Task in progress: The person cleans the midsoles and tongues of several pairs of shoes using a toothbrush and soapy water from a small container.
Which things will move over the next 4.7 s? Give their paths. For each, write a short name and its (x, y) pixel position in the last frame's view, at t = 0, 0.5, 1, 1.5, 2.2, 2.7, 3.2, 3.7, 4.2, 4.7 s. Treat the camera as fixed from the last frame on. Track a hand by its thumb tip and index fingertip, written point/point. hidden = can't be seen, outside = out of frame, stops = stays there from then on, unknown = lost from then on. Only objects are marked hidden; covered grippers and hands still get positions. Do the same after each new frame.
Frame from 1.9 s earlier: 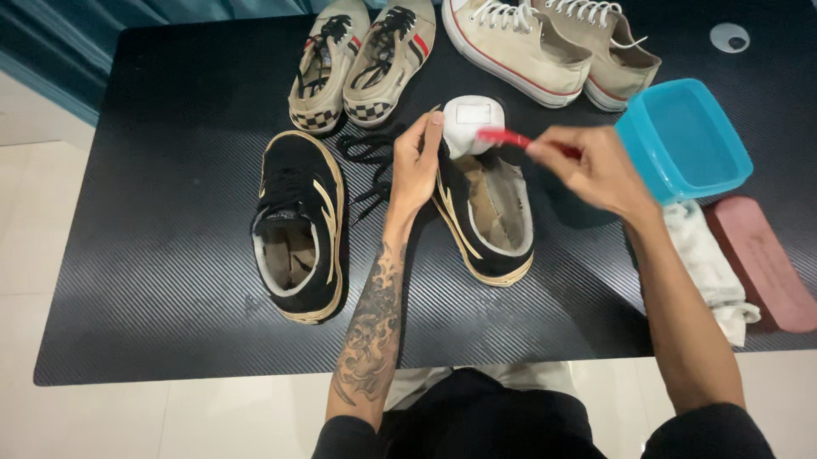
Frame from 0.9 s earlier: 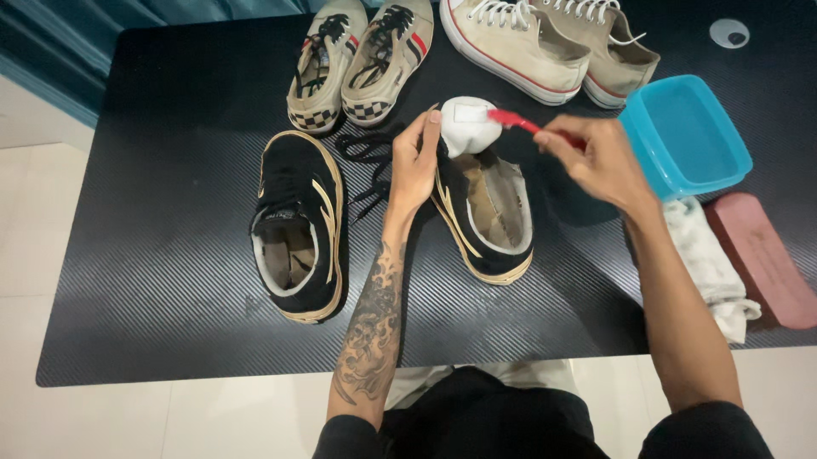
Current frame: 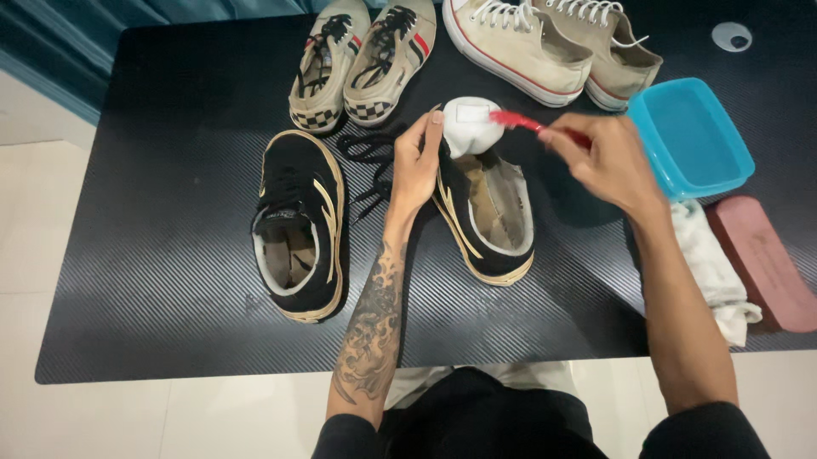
red toothbrush: (539, 128) (544, 116) (560, 108) (539, 123) (535, 123) (541, 118) (538, 122) (527, 135) (515, 144) (505, 146)
left hand: (435, 121)/(453, 128) (435, 120)/(454, 130) (437, 120)/(453, 132) (434, 121)/(450, 135) (435, 120)/(452, 133) (434, 119)/(451, 137) (436, 119)/(453, 136) (434, 121)/(452, 129) (437, 116)/(437, 144) (436, 117)/(433, 144)
right hand: (547, 138)/(542, 142) (551, 128)/(551, 134) (567, 115)/(559, 127) (546, 129)/(541, 130) (537, 133)/(533, 134) (549, 128)/(543, 127) (544, 130)/(541, 131) (533, 130)/(540, 133) (520, 141)/(530, 137) (509, 143)/(522, 135)

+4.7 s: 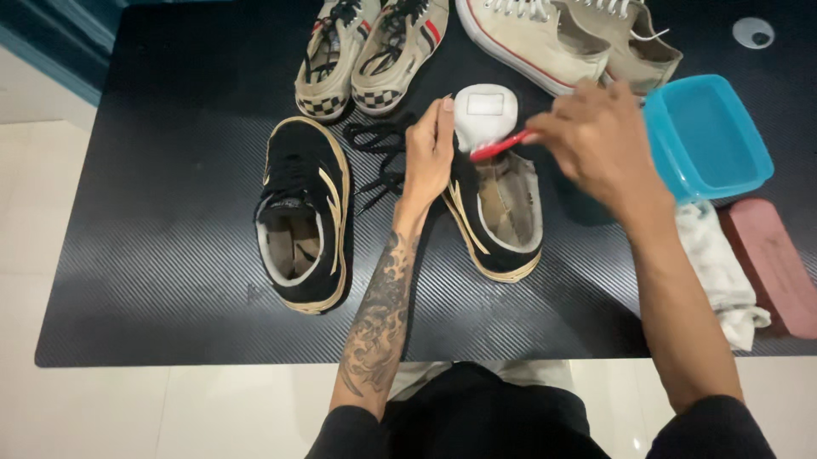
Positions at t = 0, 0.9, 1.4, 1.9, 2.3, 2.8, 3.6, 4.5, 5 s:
red toothbrush: (517, 139) (527, 119) (526, 130) (523, 137) (533, 105) (522, 99) (508, 88) (532, 84) (515, 105)
left hand: (447, 106)/(443, 134) (446, 105)/(446, 131) (443, 107)/(457, 129) (445, 108)/(457, 128) (444, 105)/(456, 126) (438, 96)/(455, 124) (428, 102)/(459, 119) (449, 111)/(460, 114) (456, 111)/(465, 118)
right hand: (521, 135)/(535, 127) (535, 113)/(538, 110) (530, 130)/(536, 131) (531, 135)/(534, 135) (544, 107)/(543, 109) (531, 107)/(533, 107) (519, 103)/(521, 103) (541, 100)/(539, 113) (525, 126)/(525, 135)

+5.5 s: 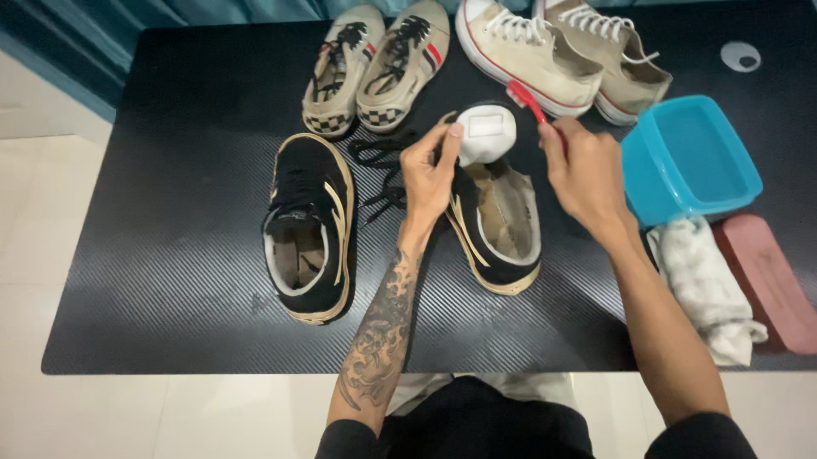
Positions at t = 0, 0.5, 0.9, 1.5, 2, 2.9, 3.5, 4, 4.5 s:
red toothbrush: (537, 115) (513, 136) (525, 120) (490, 136) (502, 126) (504, 137) (510, 133) (549, 125) (535, 129)
left hand: (456, 130)/(463, 134) (455, 128)/(464, 133) (455, 129)/(464, 136) (455, 129)/(466, 130) (448, 136)/(461, 128) (450, 135)/(463, 130) (448, 133)/(462, 130) (452, 134)/(457, 128) (505, 185)/(511, 168)
right hand: (546, 126)/(548, 138) (521, 152)/(526, 158) (528, 141)/(532, 144) (503, 148)/(504, 150) (512, 140)/(519, 140) (516, 153)/(518, 150) (513, 153)/(516, 150) (518, 185)/(547, 163) (521, 176)/(526, 170)

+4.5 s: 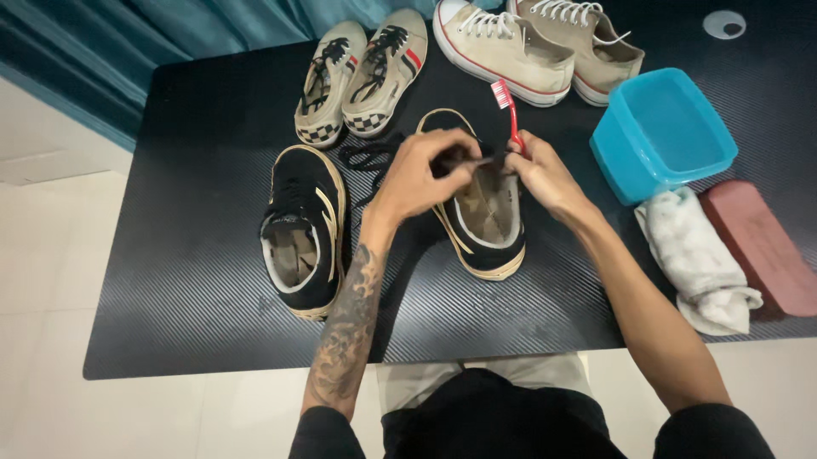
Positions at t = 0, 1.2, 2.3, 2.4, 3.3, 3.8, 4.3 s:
red toothbrush: (513, 119) (537, 119) (525, 70) (511, 75) (486, 48) (502, 165) (513, 146)
black sneaker with cream lightning stripe, unlaced: (475, 195) (474, 195) (492, 178) (488, 178) (464, 165) (457, 160) (447, 155)
left hand: (477, 172)/(482, 156) (457, 209)/(477, 185) (436, 222)/(423, 170) (424, 226)/(416, 170) (456, 175)/(453, 159) (453, 155)/(444, 159) (444, 152)/(437, 156)
right hand: (504, 165)/(508, 159) (512, 170)/(529, 156) (514, 133)/(530, 109) (513, 138)/(523, 115) (478, 122)/(492, 97) (511, 182)/(508, 202) (511, 165)/(515, 178)

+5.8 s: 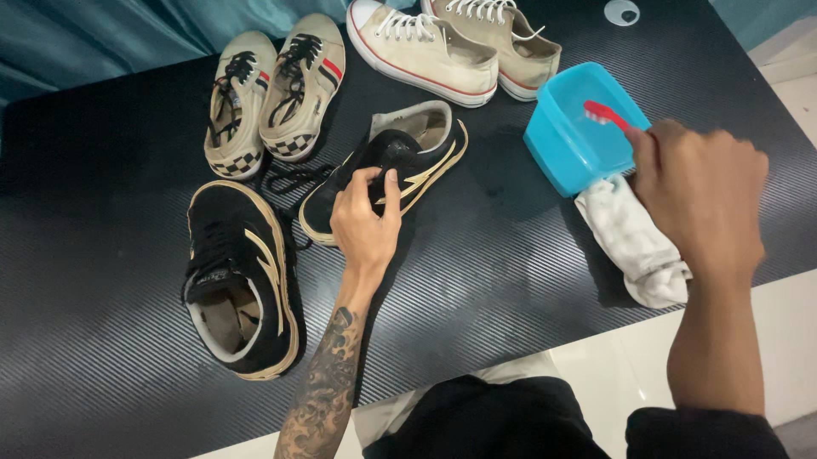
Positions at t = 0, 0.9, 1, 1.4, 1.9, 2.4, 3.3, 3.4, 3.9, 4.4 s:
red toothbrush: (623, 125) (632, 133) (595, 140) (418, 177) (438, 156) (435, 165) (432, 156) (409, 182) (411, 179) (425, 185)
left hand: (391, 175)/(379, 175) (379, 175)/(384, 172) (376, 173)/(381, 172) (369, 172)/(374, 172) stops
right hand: (641, 128)/(666, 168) (634, 163)/(636, 164) (589, 176)/(583, 176) (426, 191)/(423, 197) (446, 173)/(447, 182) (441, 179)/(444, 193) (441, 173)/(438, 177) (417, 197)/(420, 200) (419, 194)/(422, 196) (434, 199)/(440, 209)

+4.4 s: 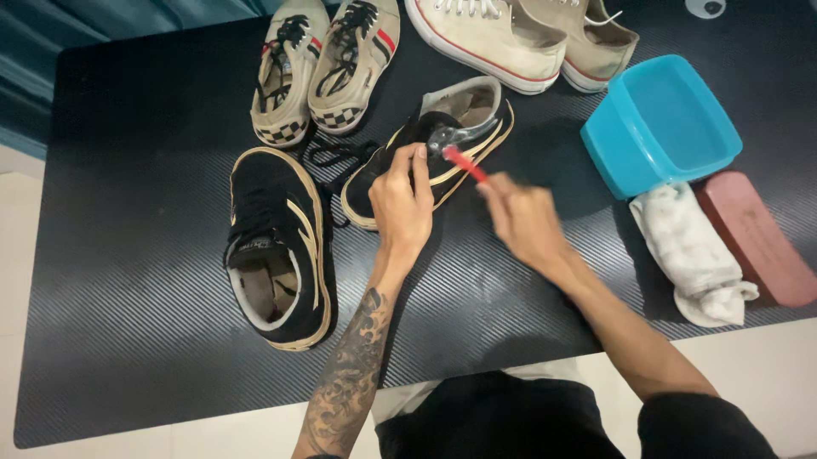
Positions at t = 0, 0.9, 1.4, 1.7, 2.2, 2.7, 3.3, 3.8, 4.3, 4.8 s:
red toothbrush: (474, 171) (498, 160) (497, 151) (485, 161) (500, 137) (490, 162) (499, 166) (505, 150) (507, 157) (494, 162)
black sneaker with cream lightning stripe, unlaced: (429, 150) (431, 151) (432, 149) (432, 149) (434, 148) (437, 173) (444, 185) stops
left hand: (420, 151)/(424, 149) (421, 152)/(424, 148) (420, 151)/(425, 149) (421, 150)/(423, 147) (432, 146)/(429, 142) (430, 169)/(429, 164) (435, 177)/(432, 172) (431, 171)/(428, 164) (429, 171)/(429, 164) (435, 177)/(431, 172)
right hand: (482, 187)/(485, 197) (506, 179)/(508, 192) (500, 174)/(504, 184) (491, 177)/(491, 185) (507, 158)/(510, 162) (495, 182)/(503, 184) (499, 184)/(501, 188) (506, 168)/(504, 174) (512, 176)/(512, 185) (501, 183)/(500, 190)

